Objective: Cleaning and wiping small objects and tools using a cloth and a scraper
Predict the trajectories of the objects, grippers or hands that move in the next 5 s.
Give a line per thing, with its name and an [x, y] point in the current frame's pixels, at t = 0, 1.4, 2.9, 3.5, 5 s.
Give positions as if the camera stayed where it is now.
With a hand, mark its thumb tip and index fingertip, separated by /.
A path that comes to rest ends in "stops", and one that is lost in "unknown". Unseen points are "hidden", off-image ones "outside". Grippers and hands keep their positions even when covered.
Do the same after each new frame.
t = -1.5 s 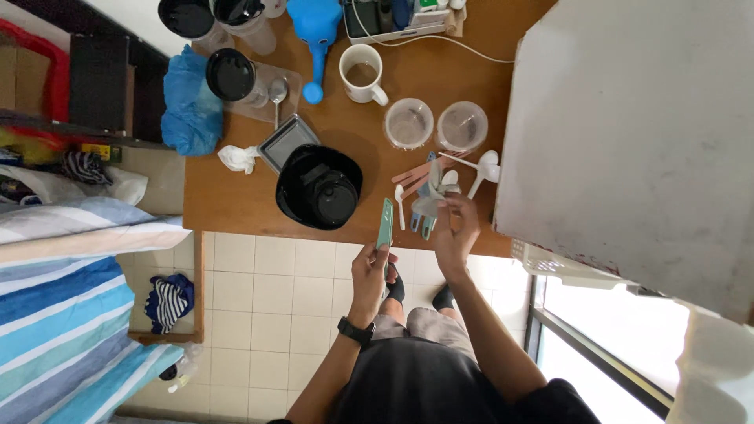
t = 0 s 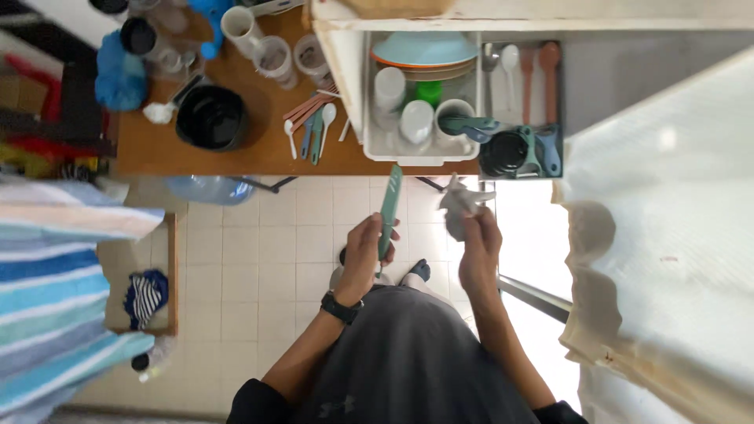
green plastic knife: [389, 217] [384, 234] [402, 209] [401, 203] [409, 199]
small grey cloth: [461, 205] [396, 196] [412, 205] [418, 198] [401, 199]
left hand: [376, 212]/[398, 223] [382, 220]/[391, 237] [394, 206]/[407, 199] [393, 207]/[400, 187] [392, 214]/[401, 225]
right hand: [466, 209]/[459, 217] [420, 188]/[408, 184] [403, 211]/[405, 231] [430, 196]/[413, 208] [417, 189]/[397, 204]

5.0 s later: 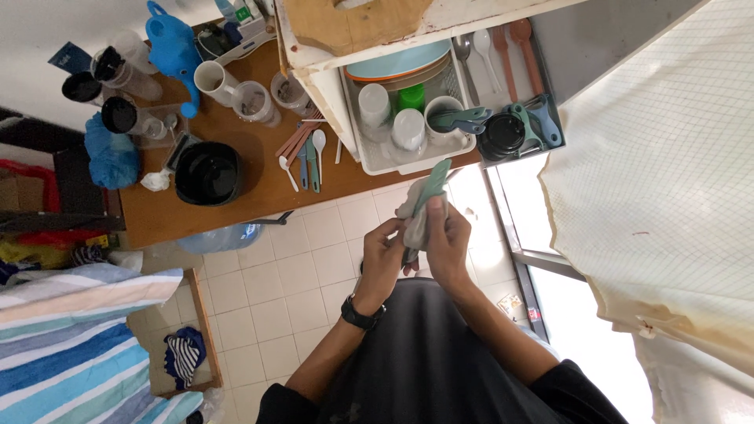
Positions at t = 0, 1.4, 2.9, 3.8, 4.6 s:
green plastic knife: [424, 208] [390, 208] [382, 248] [364, 263] [309, 276]
small grey cloth: [417, 212] [414, 232] [418, 194] [369, 210] [356, 205]
left hand: [410, 226]/[421, 234] [388, 210]/[406, 211] [385, 241]/[396, 252] [368, 231]/[378, 244] [308, 269]/[323, 269]
right hand: [431, 198]/[413, 217] [401, 223]/[406, 229] [421, 194]/[399, 195] [368, 221]/[346, 227] [344, 195]/[341, 194]

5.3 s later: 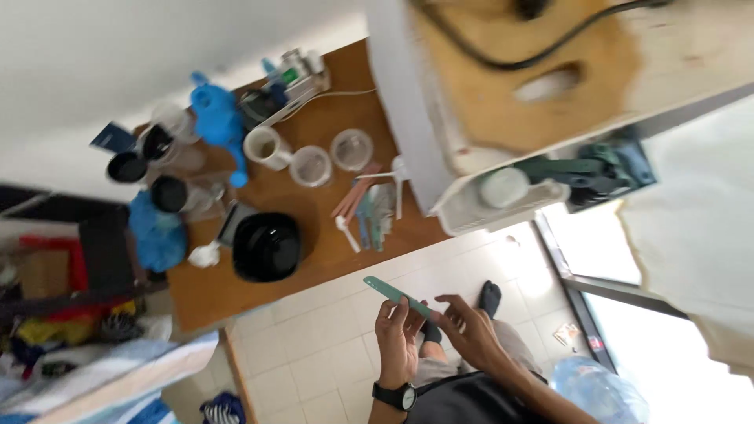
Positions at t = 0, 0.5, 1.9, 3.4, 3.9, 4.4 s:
green plastic knife: [410, 303] [598, 235] hidden hidden hidden hidden
small grey cloth: [382, 208] [382, 208] [382, 208] [382, 208] [382, 208] [381, 276]
blue plastic knife: [362, 223] [362, 223] [362, 223] [356, 252] [347, 263] [338, 268]
left hand: [404, 301]/[404, 303] [561, 244]/[551, 235] [394, 299]/[391, 287] [359, 254]/[364, 253] [350, 265]/[355, 262] [364, 280]/[353, 272]
right hand: [434, 315]/[436, 301] [619, 262]/[627, 251] [390, 268]/[400, 265] [379, 235]/[385, 235] [378, 224]/[376, 224] [376, 271]/[378, 265]

